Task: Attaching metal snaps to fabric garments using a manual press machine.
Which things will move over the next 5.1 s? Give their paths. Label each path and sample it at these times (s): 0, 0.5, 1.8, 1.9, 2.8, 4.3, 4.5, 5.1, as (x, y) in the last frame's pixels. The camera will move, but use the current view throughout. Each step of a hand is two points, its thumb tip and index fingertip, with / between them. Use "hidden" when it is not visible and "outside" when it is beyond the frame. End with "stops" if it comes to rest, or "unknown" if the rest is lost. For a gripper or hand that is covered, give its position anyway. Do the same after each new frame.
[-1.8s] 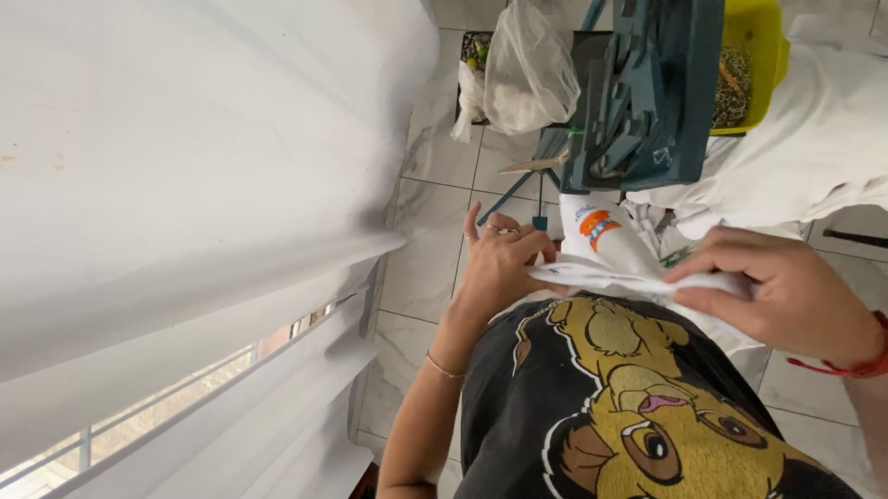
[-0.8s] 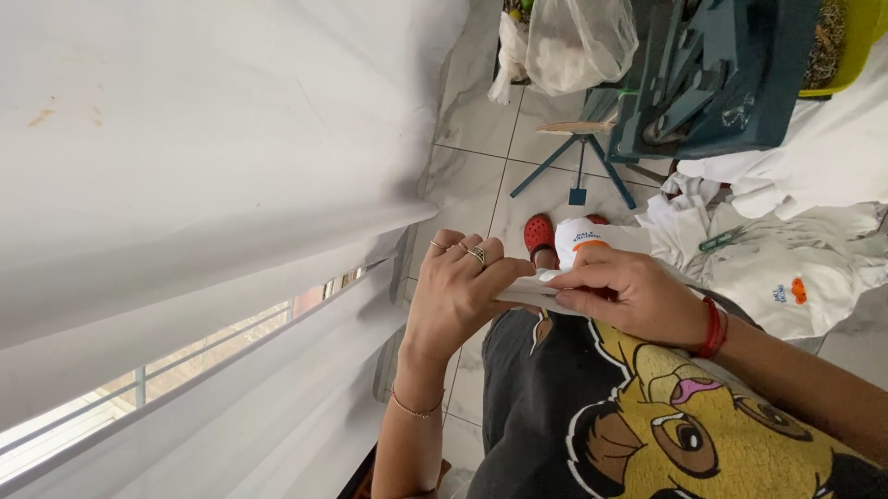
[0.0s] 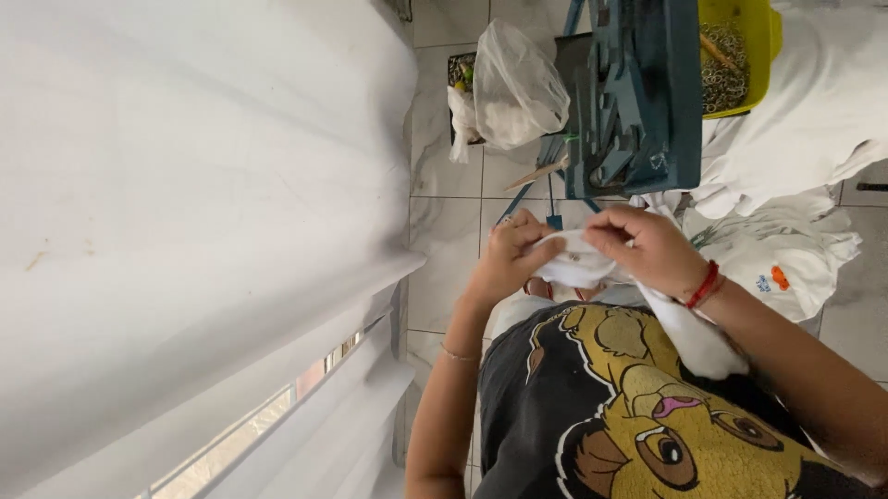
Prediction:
white baby garment with orange bear print: (610, 266) (587, 218) (594, 255) (618, 268) (760, 253) outside outside (831, 93)
left hand: (563, 243)/(563, 244) (572, 192)/(563, 195) (596, 282)/(564, 234) (602, 294)/(587, 267) (738, 302)/(723, 285) outside (866, 135)/outside (743, 276)/(750, 270)
right hand: (591, 232)/(586, 235) (589, 179)/(601, 182) (597, 249)/(598, 237) (603, 257)/(596, 248) (738, 306)/(731, 290) outside outside (863, 32)/(883, 42)

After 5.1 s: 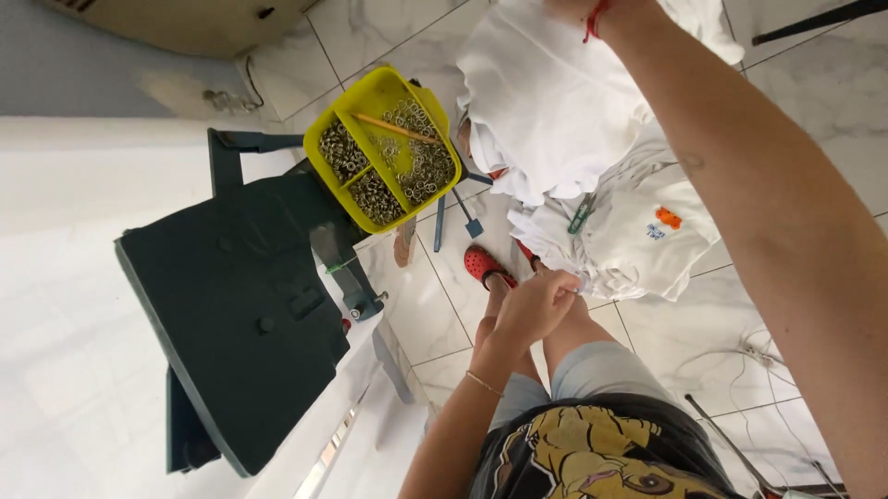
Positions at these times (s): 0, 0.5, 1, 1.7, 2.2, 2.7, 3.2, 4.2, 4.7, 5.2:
white baby garment with orange bear print: (652, 229) (652, 229) (653, 224) (529, 366) (409, 428) (343, 416) (362, 410) (313, 432) (317, 394) (318, 380)
left hand: (570, 297)/(578, 284) (538, 319)/(545, 310) (574, 344)/(576, 329) (509, 406)/(498, 396) (375, 458)/(371, 442) (338, 421)/(326, 397) (374, 439)/(374, 429) (321, 450)/(321, 454) (316, 408)/(326, 409) (321, 394)/(324, 408)
right hand: (547, 31)/(585, 15) (689, 145)/(687, 126) (666, 289)/(660, 283) (516, 450)/(512, 476) (434, 382)/(422, 399) (358, 203)/(364, 199) (348, 325)/(358, 308) (391, 148)/(398, 136) (402, 154)/(422, 157) (361, 228)/(356, 224)

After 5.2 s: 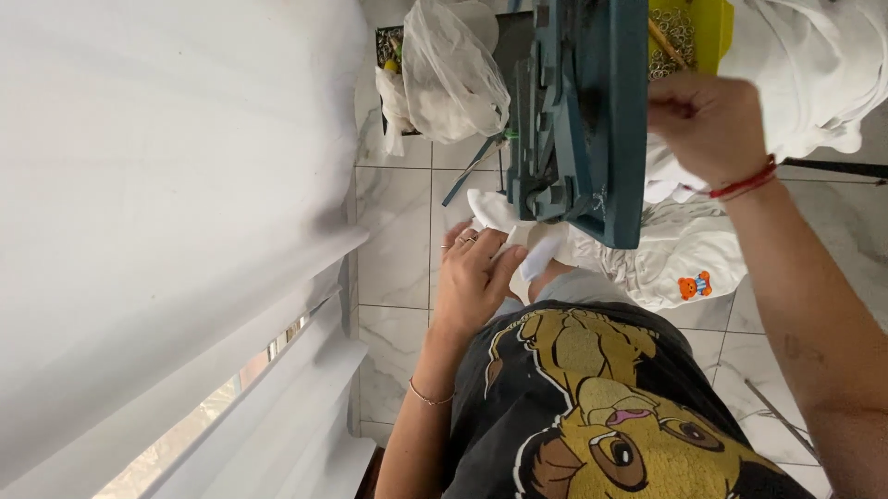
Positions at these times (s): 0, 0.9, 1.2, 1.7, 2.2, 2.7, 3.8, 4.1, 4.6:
white baby garment with orange bear print: (520, 233) (490, 246) (496, 234) (515, 246) (530, 241) (519, 218) (506, 201) (514, 243) (565, 256)
left hand: (519, 248)/(499, 267) (513, 265)/(498, 265) (512, 262)/(500, 265) (530, 274)/(525, 269) (522, 235)/(524, 236) (513, 198)/(514, 208) (508, 210)/(510, 210) (493, 233)/(489, 250) (537, 247)/(544, 262)
right hand: (629, 105)/(627, 98) (550, 189)/(545, 186) (554, 226)/(546, 221) (545, 259)/(536, 251) (547, 218)/(547, 213) (532, 182)/(545, 184) (548, 200)/(562, 222) (541, 238)/(540, 229) (621, 106)/(623, 101)

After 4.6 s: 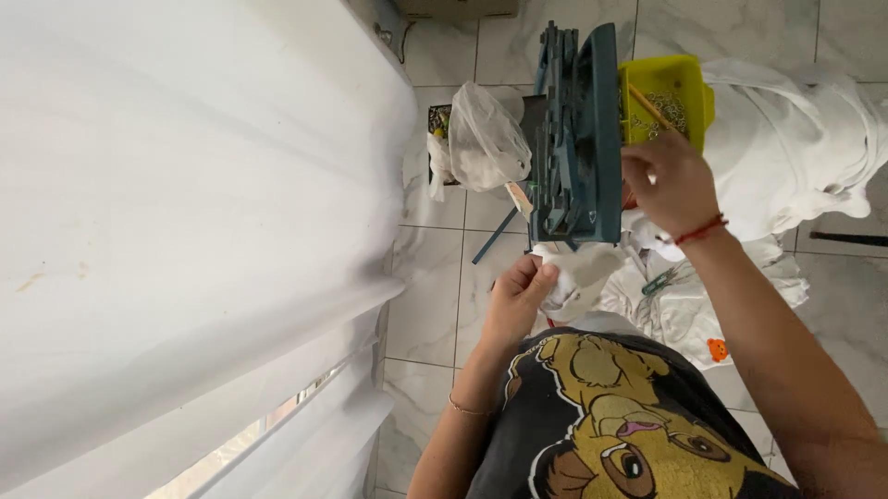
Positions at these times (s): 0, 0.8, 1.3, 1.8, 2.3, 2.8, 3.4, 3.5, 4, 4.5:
white baby garment with orange bear print: (576, 274) (561, 276) (539, 281) (549, 274) (551, 273) (534, 269) (540, 272) (539, 273) (544, 262) (544, 240)
left hand: (551, 266)/(558, 281) (542, 266)/(545, 282) (528, 264)/(538, 269) (539, 258)/(547, 265) (547, 261)/(552, 271) (539, 261)/(547, 265) (537, 266)/(543, 267) (535, 265)/(541, 266) (534, 246)/(534, 244) (527, 229)/(526, 233)
right hand: (621, 159)/(623, 156) (617, 93)/(626, 101) (571, 233)/(583, 242) (584, 237)/(599, 255) (639, 132)/(640, 129) (624, 163)/(622, 153) (542, 222)/(550, 216) (543, 225)/(552, 218) (557, 238)/(561, 229) (571, 231)/(574, 215)

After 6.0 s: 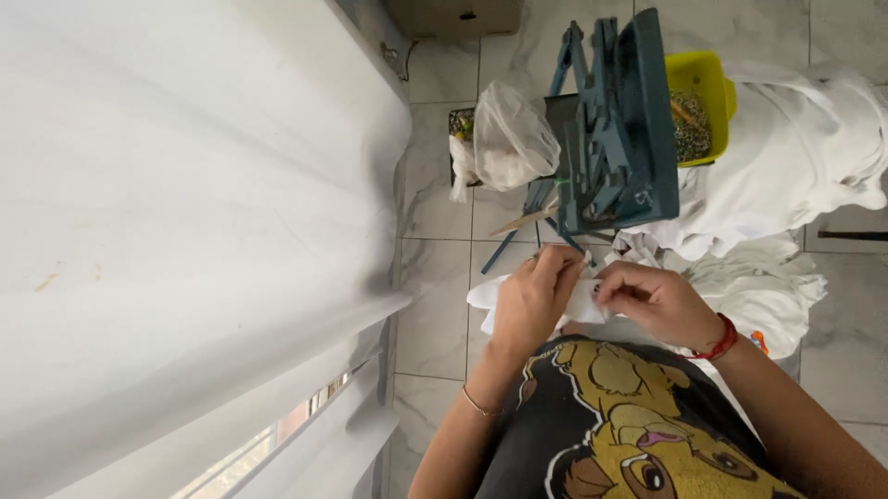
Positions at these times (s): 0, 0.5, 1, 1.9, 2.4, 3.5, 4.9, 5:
white baby garment with orange bear print: (572, 298) (614, 291) (632, 294) (541, 327) (510, 293) (567, 293) (580, 270) (579, 271)
left hand: (583, 264)/(576, 258) (596, 279)/(595, 280) (633, 292)/(623, 308) (536, 322)/(532, 295) (508, 312)/(498, 295) (579, 326)/(571, 291) (615, 304)/(594, 288) (610, 303)/(591, 288)
right hand: (604, 293)/(600, 298) (634, 289)/(621, 297) (637, 284)/(633, 269) (582, 299)/(569, 282) (524, 315)/(535, 300) (589, 291)/(592, 296) (634, 141)/(646, 161) (629, 166)/(634, 181)

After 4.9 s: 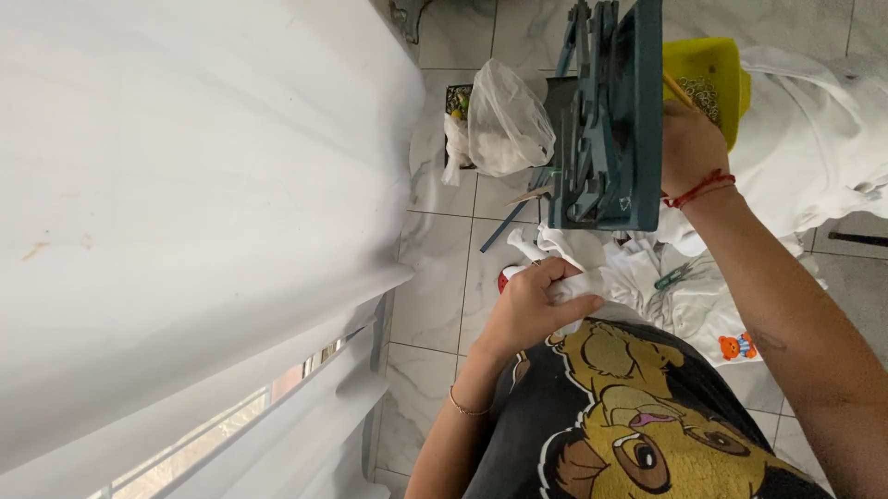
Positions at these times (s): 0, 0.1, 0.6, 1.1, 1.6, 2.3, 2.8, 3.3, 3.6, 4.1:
white baby garment with orange bear print: (566, 270) (565, 271) (574, 272) (594, 273) (592, 270) (547, 273) (552, 268) (555, 251) (551, 245) (555, 243)
left hand: (596, 308)/(579, 289) (592, 306)/(576, 288) (596, 302)/(579, 286) (611, 306)/(591, 301) (610, 299)/(579, 290) (576, 298)/(562, 284) (573, 303)/(566, 285) (550, 237)/(550, 237) (549, 224)/(545, 229) (548, 222)/(545, 228)
right hand: (640, 135)/(650, 156) (632, 162)/(635, 177) (610, 214)/(593, 199) (679, 104)/(669, 100) (682, 111)/(670, 117) (574, 201)/(573, 193) (570, 230)/(553, 231) (552, 251)/(554, 251) (547, 225)/(552, 225) (551, 208)/(560, 209)

